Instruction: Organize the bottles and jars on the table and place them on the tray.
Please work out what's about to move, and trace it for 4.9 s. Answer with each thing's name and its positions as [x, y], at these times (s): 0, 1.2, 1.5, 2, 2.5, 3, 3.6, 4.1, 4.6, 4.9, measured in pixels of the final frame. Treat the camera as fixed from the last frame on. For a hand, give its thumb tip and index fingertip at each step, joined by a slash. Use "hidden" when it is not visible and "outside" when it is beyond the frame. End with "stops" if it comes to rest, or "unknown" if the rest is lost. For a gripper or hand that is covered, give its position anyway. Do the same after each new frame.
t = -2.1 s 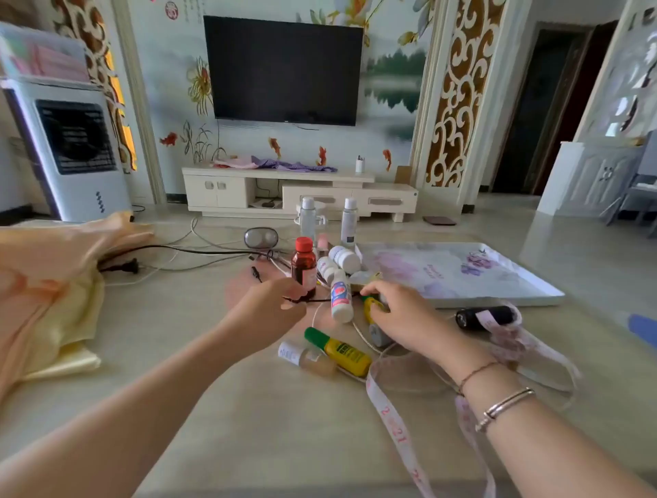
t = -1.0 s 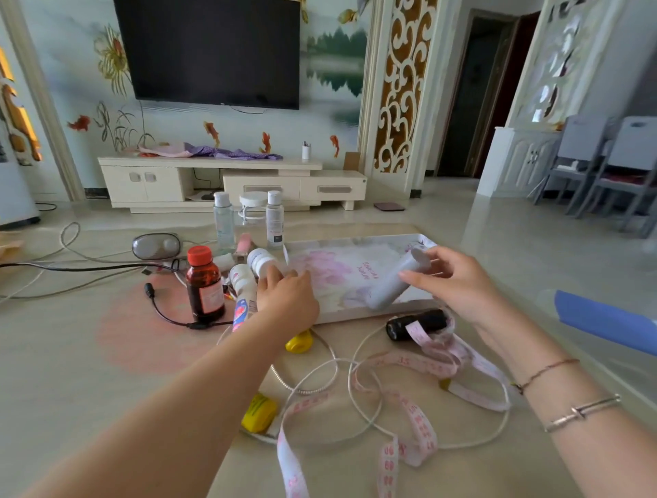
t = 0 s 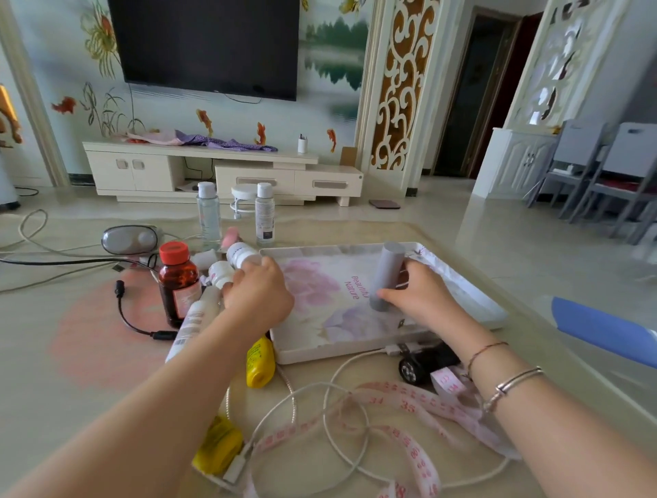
gray cylindrical bottle: [386, 275] [415, 231] [416, 225] stops
clear labeled bottle with white cap: [265, 214] [265, 214] [265, 214] [264, 213] [357, 221] [380, 229] [403, 224] [394, 221] stops
clear bottle with white cap: [208, 213] [208, 213] [208, 213] [208, 213] [208, 213] [208, 213] [208, 213] [208, 213] [204, 214] [228, 214]
left hand: [277, 289]/[268, 272] [262, 275]/[256, 273] [234, 251]/[241, 235] [242, 260]/[253, 244] [264, 283]/[259, 265] [265, 282]/[264, 263] [266, 280]/[266, 261] [240, 266]/[240, 251] [240, 259]/[243, 248] [241, 261]/[247, 250]
right hand: [376, 289]/[386, 273] [402, 252]/[414, 245] [308, 220]/[306, 213] [262, 208]/[266, 186] [356, 214]/[370, 192] [384, 235]/[386, 197] [380, 257]/[393, 254] [316, 208]/[307, 206] [200, 196]/[193, 182] [237, 199]/[239, 187]

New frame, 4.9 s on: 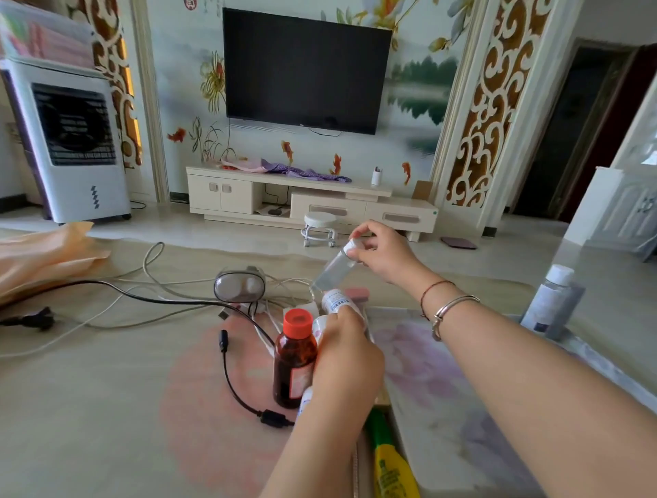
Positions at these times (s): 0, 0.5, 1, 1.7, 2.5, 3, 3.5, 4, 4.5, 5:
clear bottle with white cap: [337, 267] [493, 300] [497, 302] [523, 300] [529, 299] stops
brown bottle with red cap: [295, 359] [295, 359] [295, 359] [295, 359] [295, 359] [383, 290] [480, 308] [492, 309] [501, 307] [501, 307]
left hand: [357, 331]/[362, 317] [381, 344]/[378, 327] [397, 338]/[399, 336] [385, 344]/[385, 346] [260, 263]/[276, 266] [310, 308]/[310, 309] [394, 357]/[383, 325] [401, 372]/[390, 347] [346, 307]/[359, 313] [182, 308]/[189, 303]
right hand: [347, 251]/[351, 238] [495, 269]/[495, 260] [493, 299]/[491, 250] [501, 329]/[495, 305] [314, 366]/[309, 336] [369, 286]/[383, 271] [470, 307]/[498, 290] [466, 335]/[463, 325] [440, 316]/[432, 312] [232, 311]/[229, 261]

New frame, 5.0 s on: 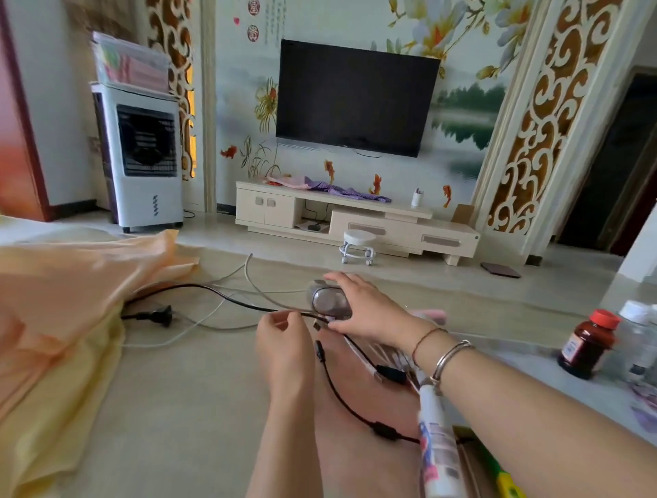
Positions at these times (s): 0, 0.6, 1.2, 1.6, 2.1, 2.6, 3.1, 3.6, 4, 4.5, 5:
clear domed container with white base: [331, 299] [488, 299] [556, 336] [562, 335] [567, 326] [573, 336] stops
white pill bottle: [438, 334] [438, 334] [438, 334] [438, 334] [438, 334] [425, 326] [473, 303] [508, 342] [513, 342] [520, 341] [520, 341]
left hand: [290, 317]/[293, 313] [419, 334]/[421, 326] [482, 383]/[496, 381] [481, 383]/[501, 385] [479, 382]/[497, 386] [380, 341]/[394, 335] [388, 350]/[407, 344] [391, 354]/[413, 348] [375, 345]/[393, 332] [354, 351]/[374, 335] [356, 352]/[376, 337]
right hand: [327, 323]/[323, 276] [482, 309]/[495, 285] [559, 336]/[533, 295] [563, 355]/[513, 326] [563, 362]/[529, 342] [427, 340]/[420, 308] [468, 296]/[478, 293] [496, 318]/[507, 310] [466, 328]/[468, 315] [406, 400]/[424, 393] [399, 403]/[415, 379]

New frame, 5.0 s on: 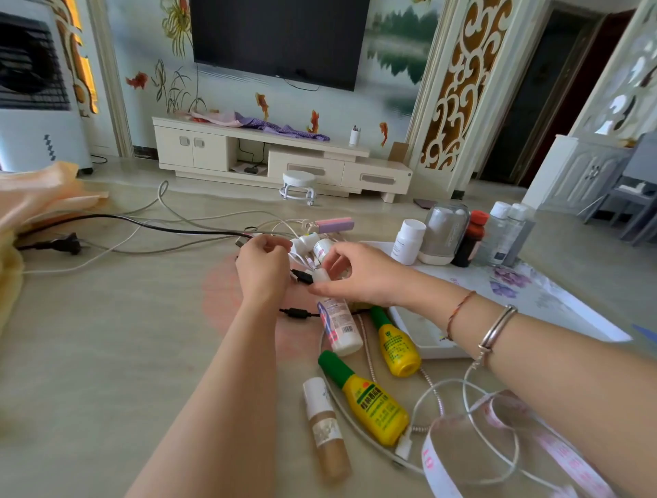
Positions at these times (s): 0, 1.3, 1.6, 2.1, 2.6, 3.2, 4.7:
white bottle with pink and blue label: [337, 318] [394, 225] stops
small white and gold box: [365, 298] [365, 298] [365, 298] [362, 291] [446, 254] [463, 263] [473, 259]
slim tan bottle with white cap: [325, 429] [325, 429] [325, 429] [325, 429] [325, 429] [325, 429] [312, 421]
left hand: [273, 257]/[291, 243] [265, 251]/[279, 237] [264, 254]/[276, 238] [284, 254]/[301, 243] [323, 257]/[344, 250] [344, 264]/[364, 263] [266, 271]/[289, 269]
right hand: [306, 286]/[322, 269] [344, 225]/[340, 221] [326, 248]/[320, 242] [349, 305]/[345, 276] [436, 265]/[445, 236] [459, 269]/[475, 249] [330, 416]/[299, 390]

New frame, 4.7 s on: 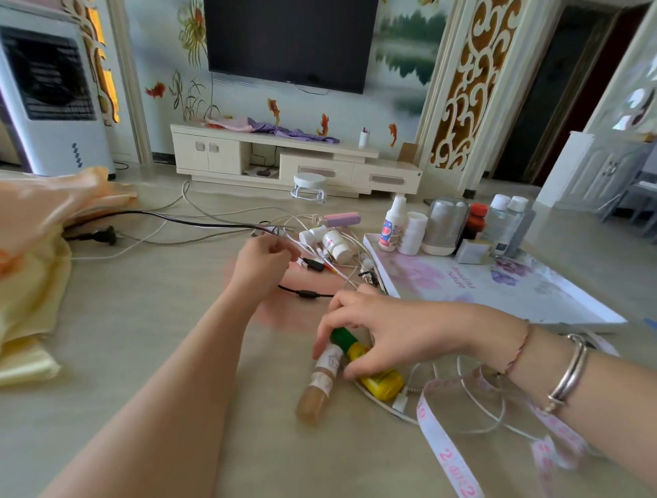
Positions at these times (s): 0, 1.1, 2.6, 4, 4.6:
slim tan bottle with white cap: [320, 382] [378, 225] stops
white pill jar with label: [338, 246] [338, 246] [385, 241] hidden [383, 239]
small white bottle: [313, 235] [313, 235] [313, 235] [332, 220] [405, 247]
left hand: [279, 257]/[300, 255] [301, 242]/[312, 241] [295, 244]/[312, 243] [285, 240]/[300, 237] [320, 258]/[332, 258]
right hand: [335, 374]/[309, 353] [378, 217]/[382, 212] [386, 236]/[390, 228] [325, 214]/[334, 208] [401, 245]/[413, 238]

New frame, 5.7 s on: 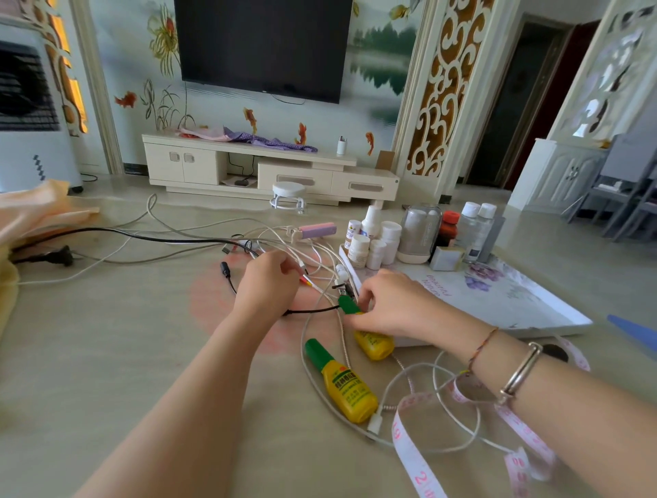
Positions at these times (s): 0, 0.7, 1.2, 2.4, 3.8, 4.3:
yellow glue bottle with green cap: [371, 337] [393, 250] stops
yellow glue bottle with green cap: [345, 387] [345, 387] [345, 387] [345, 387] [409, 252] [407, 250]
left hand: [286, 270]/[302, 271] [302, 279]/[321, 279] [303, 278]/[321, 278] [291, 272]/[307, 273] [306, 279]/[313, 266] [304, 278]/[314, 268]
right hand: [341, 317]/[361, 313] [389, 239]/[405, 241] [387, 261]/[403, 253] [398, 274]/[387, 270] [402, 243]/[419, 244] [408, 260]/[415, 254]

